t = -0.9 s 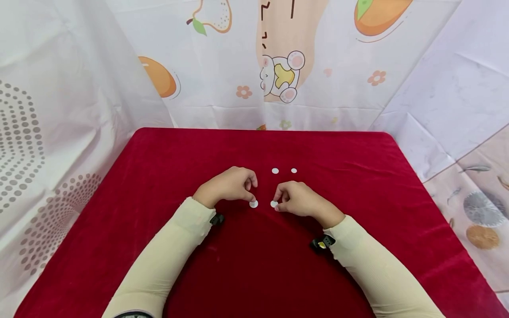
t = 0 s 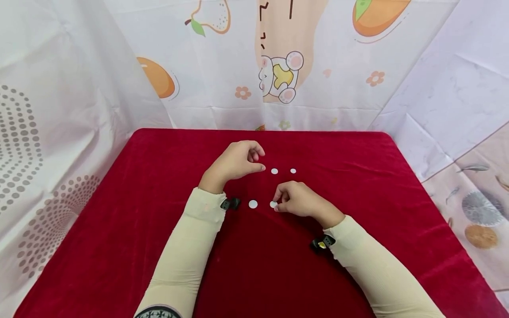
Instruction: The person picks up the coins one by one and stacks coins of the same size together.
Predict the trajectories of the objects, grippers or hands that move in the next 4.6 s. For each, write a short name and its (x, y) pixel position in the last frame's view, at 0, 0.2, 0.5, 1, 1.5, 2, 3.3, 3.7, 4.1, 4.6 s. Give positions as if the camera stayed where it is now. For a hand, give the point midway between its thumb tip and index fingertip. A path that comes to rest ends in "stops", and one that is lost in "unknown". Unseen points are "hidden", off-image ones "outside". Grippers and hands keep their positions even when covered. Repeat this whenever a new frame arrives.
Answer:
left hand: (262, 163) (264, 161) (267, 166) (269, 170) (271, 175) (271, 178) (272, 182) (270, 184) stops

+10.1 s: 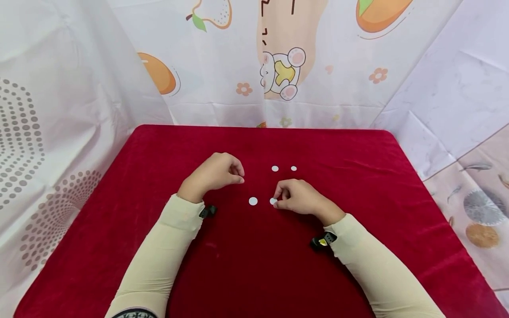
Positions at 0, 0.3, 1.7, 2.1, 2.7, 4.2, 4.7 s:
medium white coin: (274, 201) (273, 201) (273, 201) (273, 201) (271, 200) (254, 200) (253, 200)
left hand: (239, 181) (246, 190) (251, 205) stops
right hand: (274, 204) (274, 204) (274, 204) (274, 205) (272, 203) (254, 203) (253, 203)

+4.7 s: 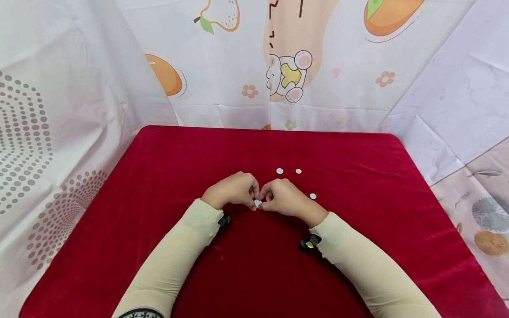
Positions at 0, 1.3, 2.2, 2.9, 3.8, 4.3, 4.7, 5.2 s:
left hand: (253, 208) (253, 207) (238, 193) (246, 202) (247, 203) stops
right hand: (258, 206) (276, 187) (285, 180) (257, 203) (256, 205) (259, 204) (257, 205) (255, 206)

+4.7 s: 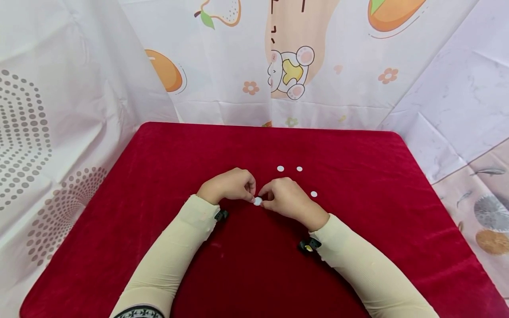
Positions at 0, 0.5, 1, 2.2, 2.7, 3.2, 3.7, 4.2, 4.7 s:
medium white coin: (258, 201) (259, 201) (259, 201) (276, 198) stops
left hand: (249, 202) (251, 202) (250, 202) (249, 201) (252, 198) (263, 183) (275, 171) (281, 171) (281, 171)
right hand: (258, 202) (255, 204) (256, 204) (275, 201) stops

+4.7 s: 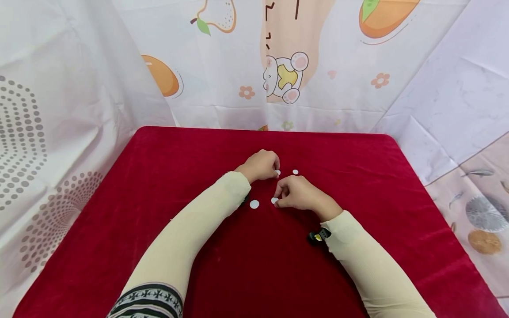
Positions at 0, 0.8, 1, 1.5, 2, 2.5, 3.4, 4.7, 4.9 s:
medium white coin: (278, 172) (274, 172) (272, 172) (269, 174) (268, 185) (271, 197) (273, 201) stops
left hand: (277, 174) (272, 174) (270, 174) (267, 176) (265, 188) (269, 199) (271, 204) stops

